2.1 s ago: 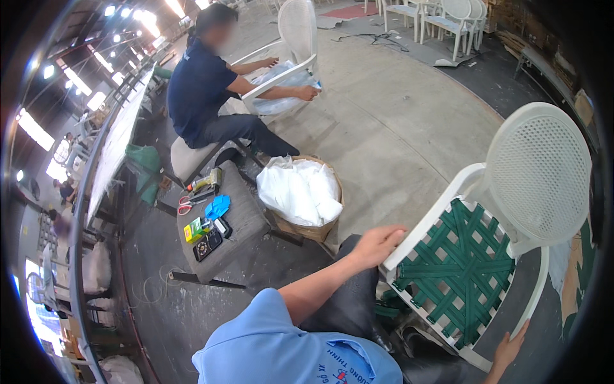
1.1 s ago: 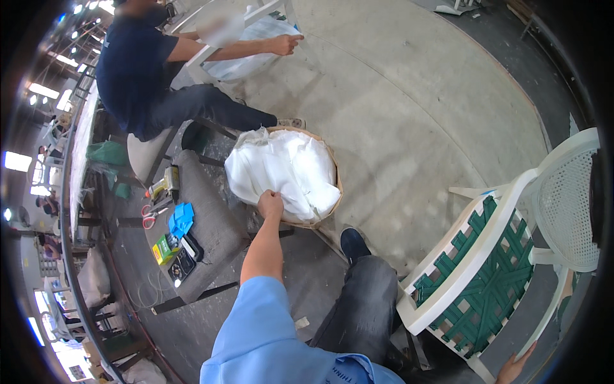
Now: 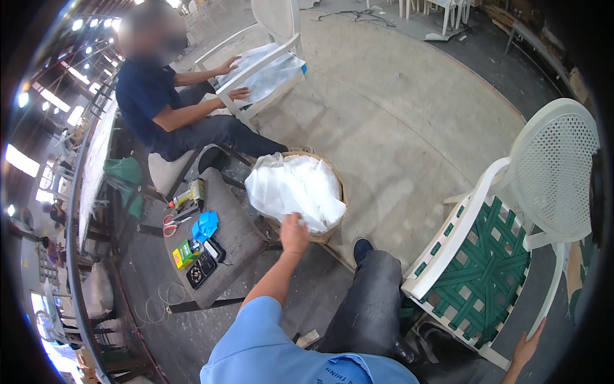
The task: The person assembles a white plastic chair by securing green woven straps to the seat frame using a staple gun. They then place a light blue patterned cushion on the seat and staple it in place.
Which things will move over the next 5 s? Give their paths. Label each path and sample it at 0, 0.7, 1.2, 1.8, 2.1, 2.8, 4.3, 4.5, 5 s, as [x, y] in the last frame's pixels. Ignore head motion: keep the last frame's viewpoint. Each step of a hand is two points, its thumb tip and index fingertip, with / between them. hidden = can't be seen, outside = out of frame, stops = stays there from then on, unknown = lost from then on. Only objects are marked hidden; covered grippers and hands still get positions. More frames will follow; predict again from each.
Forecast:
white armchair with green woven straps: [504, 235] [503, 239] [498, 231] [528, 231] stops
thin white fabric sheet: [293, 197] [297, 193] [267, 192] [377, 380] [498, 323] [527, 329] [531, 339] [511, 298] [483, 276]
left hand: [304, 222]/[296, 212] [305, 209]/[305, 201] [235, 188]/[244, 182] outside/[428, 321] [510, 272]/[517, 231] [541, 309]/[544, 305] [556, 213]/[561, 214] [506, 213]/[512, 213] [474, 198]/[468, 174]
right hand: [528, 334]/[548, 313] [527, 335]/[548, 314] [530, 327]/[546, 312] [446, 358]/[482, 322] [537, 316]/[524, 307] [554, 327]/[548, 328] outside [448, 349]/[451, 339] [411, 290]/[420, 271]

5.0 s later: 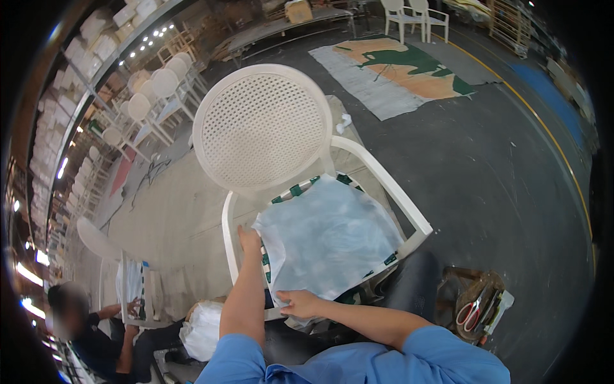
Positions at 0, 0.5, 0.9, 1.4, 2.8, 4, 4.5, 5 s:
thin white fabric sheet: [324, 238] [322, 244] [316, 245] [321, 243] [319, 241] [305, 247] stops
left hand: [254, 227]/[240, 221] [278, 247]/[263, 243] [240, 252]/[244, 252] [245, 227]/[240, 230] [296, 287]/[277, 272] [332, 294]/[329, 275] [351, 276]/[354, 271] [354, 295]/[356, 281]
right hand: [282, 309]/[277, 294] [369, 206]/[375, 195] [377, 208]/[381, 205] [381, 209]/[388, 207] [368, 267]/[371, 248] [385, 216]/[383, 219] [351, 223]/[354, 224] [365, 242]/[366, 242]

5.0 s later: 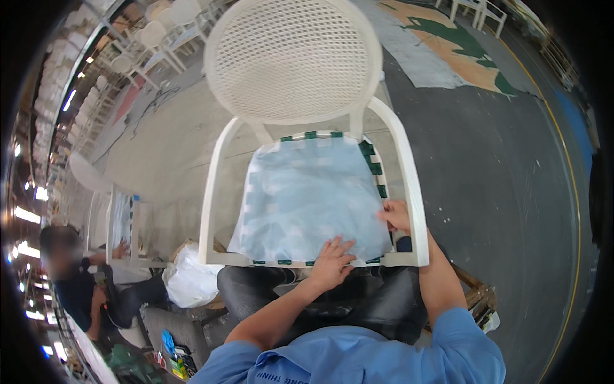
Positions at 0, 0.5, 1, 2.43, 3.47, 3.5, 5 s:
thin white fabric sheet: [309, 204] [317, 206] [326, 202] [207, 219] [294, 205] [296, 204] [306, 207]
left hand: [349, 270]/[354, 256] [336, 273]/[334, 246] [282, 242]/[265, 234] [151, 220]/[144, 207] [267, 210]/[251, 197] [267, 207]/[251, 195] [338, 261]/[338, 254]
right hand: [373, 215]/[374, 214] [409, 214]/[407, 215] [426, 209]/[426, 213] [186, 113]/[192, 108] [357, 170]/[358, 166] [360, 170]/[361, 166] [367, 255]/[370, 250]

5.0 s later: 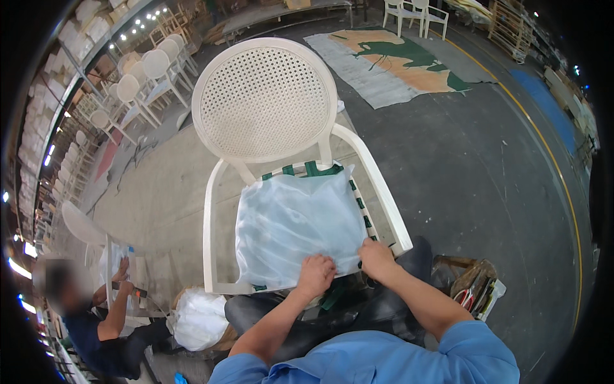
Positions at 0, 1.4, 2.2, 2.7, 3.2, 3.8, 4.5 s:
thin white fabric sheet: [297, 228] [305, 226] [301, 227] [306, 228] [302, 232] [295, 236] [287, 235]
gray pneumatic staple gun: [495, 291] [495, 291] [495, 291] [495, 291] [492, 298] [539, 263] [396, 163]
left hand: [336, 272]/[335, 265] [300, 232]/[290, 215] [358, 277]/[364, 262] [293, 228]/[284, 210] [254, 231]/[237, 223] [239, 228]/[234, 235] [340, 194]/[335, 177]
right hand: [361, 261]/[363, 256] [358, 213]/[366, 209] [359, 242]/[362, 240] [447, 232]/[446, 229] [481, 307]/[488, 310] [533, 262]/[533, 264] [399, 177]/[394, 164]

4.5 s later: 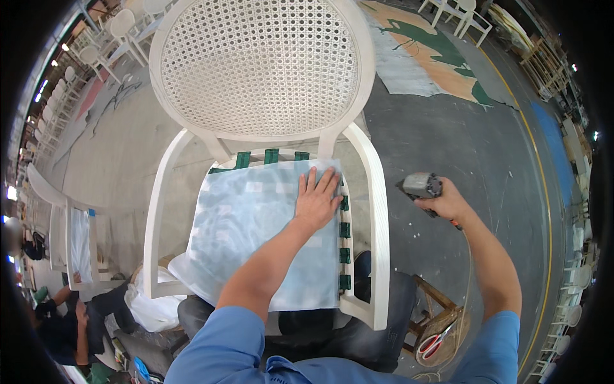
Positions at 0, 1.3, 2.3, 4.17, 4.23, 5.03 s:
thin white fabric sheet: [264, 235] [264, 227] [264, 227] [263, 227] [263, 228] [254, 244]
gray pneumatic staple gun: [422, 187] [356, 164] [354, 161] [352, 160] [353, 160] [362, 171]
left hand: [339, 198]/[337, 175] [348, 191]/[337, 170] [348, 191]/[338, 172] [348, 192]/[343, 174] [348, 192]/[343, 174] [300, 317]/[308, 319]
right hand: [418, 203]/[416, 183] [361, 180]/[352, 158] [359, 176]/[348, 155] [365, 173]/[347, 153] [365, 172]/[347, 152] [369, 180]/[369, 167]

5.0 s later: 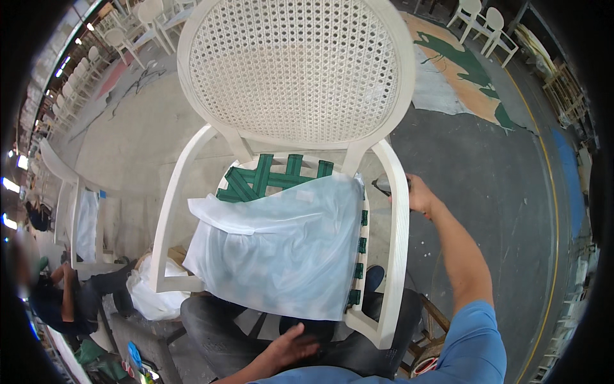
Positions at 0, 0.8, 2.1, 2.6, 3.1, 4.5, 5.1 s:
thin white fabric sheet: [283, 250] [283, 250] [258, 236] [260, 230] [259, 229] [263, 240] [267, 242]
gray pneumatic staple gun: [388, 186] [413, 223] [377, 215] [373, 213] [372, 212] [368, 233] [367, 239]
left hand: [305, 324]/[312, 327] [278, 312]/[261, 289] [354, 270]/[347, 240] [357, 264]/[350, 236] [358, 266]/[355, 239] [347, 271]/[347, 248] [337, 268]/[338, 247]
right hand: [393, 196]/[394, 182] [407, 237]/[406, 216] [381, 233]/[375, 205] [381, 226]/[369, 203] [381, 229]/[366, 202] [374, 251]/[359, 226] [371, 257]/[360, 232]

